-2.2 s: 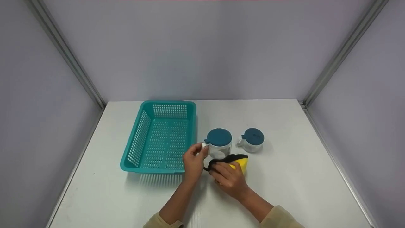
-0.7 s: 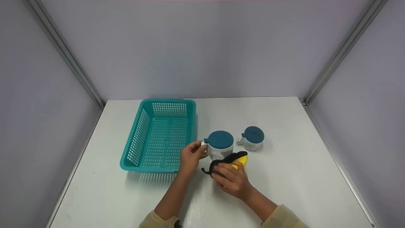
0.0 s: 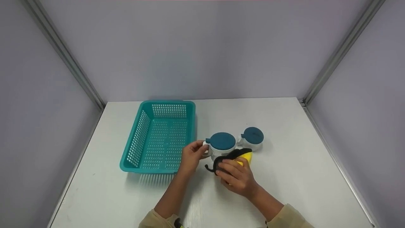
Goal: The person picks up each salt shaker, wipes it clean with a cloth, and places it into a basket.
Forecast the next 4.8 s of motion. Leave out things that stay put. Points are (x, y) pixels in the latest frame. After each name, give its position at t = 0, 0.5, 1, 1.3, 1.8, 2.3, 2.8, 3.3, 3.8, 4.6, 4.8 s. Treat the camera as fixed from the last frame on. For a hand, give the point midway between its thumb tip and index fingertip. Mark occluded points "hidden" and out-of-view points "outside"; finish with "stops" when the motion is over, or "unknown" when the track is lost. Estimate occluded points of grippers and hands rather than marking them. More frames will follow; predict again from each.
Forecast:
glass salt shaker with blue lid: (221, 147) (222, 146) (220, 146) (218, 145) (219, 147) (220, 149) (219, 149) (219, 148) (217, 149) (214, 149) (213, 149)
yellow and black cloth: (235, 161) (236, 160) (232, 162) (232, 163) (234, 161) (231, 164) (233, 162) (232, 163) (229, 167) (230, 163) (230, 163)
right hand: (216, 174) (217, 172) (213, 176) (214, 177) (216, 174) (212, 179) (216, 176) (214, 178) (212, 183) (212, 179) (212, 179)

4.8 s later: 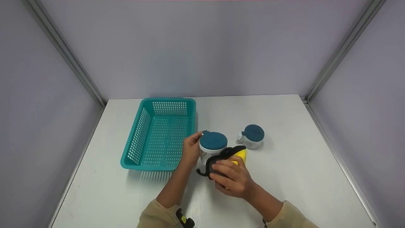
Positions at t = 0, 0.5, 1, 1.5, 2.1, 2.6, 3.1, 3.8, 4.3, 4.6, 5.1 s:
left hand: (205, 134) (207, 135) (208, 134) (212, 135) (211, 135) (210, 133) (211, 133) (212, 134) (211, 135) (214, 136) (216, 138)
right hand: (211, 176) (209, 177) (209, 181) (211, 175) (213, 171) (215, 170) (220, 164) stops

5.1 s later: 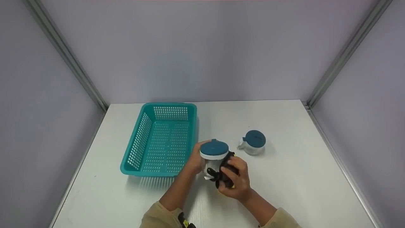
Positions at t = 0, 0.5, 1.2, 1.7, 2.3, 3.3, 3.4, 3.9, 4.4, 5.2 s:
glass salt shaker with blue lid: (214, 156) (216, 155) (219, 155) (221, 156) (226, 154) (227, 150) (227, 150) (226, 148) (222, 144) (211, 139)
yellow and black cloth: (227, 171) (227, 180) (231, 180) (236, 178) (241, 173) (237, 170) (237, 171) (238, 169) (236, 169) (234, 173)
left hand: (216, 144) (212, 142) (210, 141) (209, 143) (212, 149) (214, 151) (215, 152) (215, 152) (211, 148) (199, 143)
right hand: (221, 174) (226, 175) (231, 172) (236, 168) (241, 162) (230, 163) (229, 163) (224, 162) stops

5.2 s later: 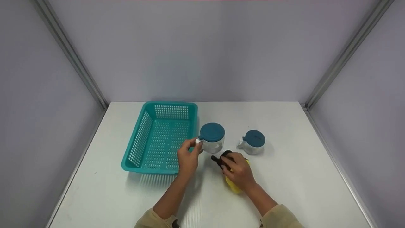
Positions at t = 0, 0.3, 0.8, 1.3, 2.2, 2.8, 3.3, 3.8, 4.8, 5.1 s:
glass salt shaker with blue lid: (212, 137) (207, 136) (198, 135) (187, 133) (174, 134) (176, 139) (178, 144) stops
left hand: (200, 141) (195, 140) (185, 140) (175, 137) (162, 136) (164, 138) (167, 140) (168, 143) (175, 158) (176, 158)

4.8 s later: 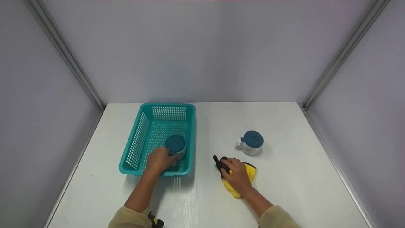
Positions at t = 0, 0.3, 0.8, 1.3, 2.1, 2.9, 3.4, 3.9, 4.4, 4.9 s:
glass salt shaker with blue lid: (252, 143) (252, 143) (252, 143) (252, 143) (252, 143) (252, 142) (252, 145) (247, 147) (240, 148) (231, 151)
yellow and black cloth: (237, 177) (237, 177) (238, 177) (246, 177) (259, 178) stops
left hand: (173, 159) (173, 160) (172, 153) (208, 141) (234, 138) (241, 142) (243, 146) (237, 147) (232, 150) (222, 153)
right hand: (221, 165) (221, 165) (223, 165) (232, 166) (246, 166) stops

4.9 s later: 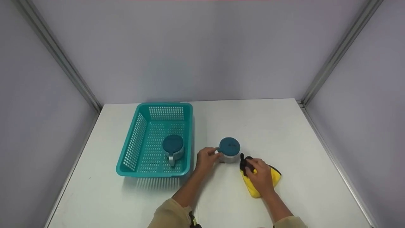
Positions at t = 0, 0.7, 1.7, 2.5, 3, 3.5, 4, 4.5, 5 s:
glass salt shaker with blue lid: (230, 150) (225, 151) (228, 146) (222, 145) (222, 146) (223, 146) (225, 145) (223, 144) (222, 143)
yellow and black cloth: (259, 176) (259, 176) (259, 176) (254, 176) (243, 163) (238, 160) (234, 160) (231, 162) (228, 164)
left hand: (220, 152) (214, 152) (217, 147) (210, 146) stops
right hand: (246, 164) (244, 164) (242, 166) (242, 163) (243, 149) (242, 145) (238, 148) (231, 151) (226, 154)

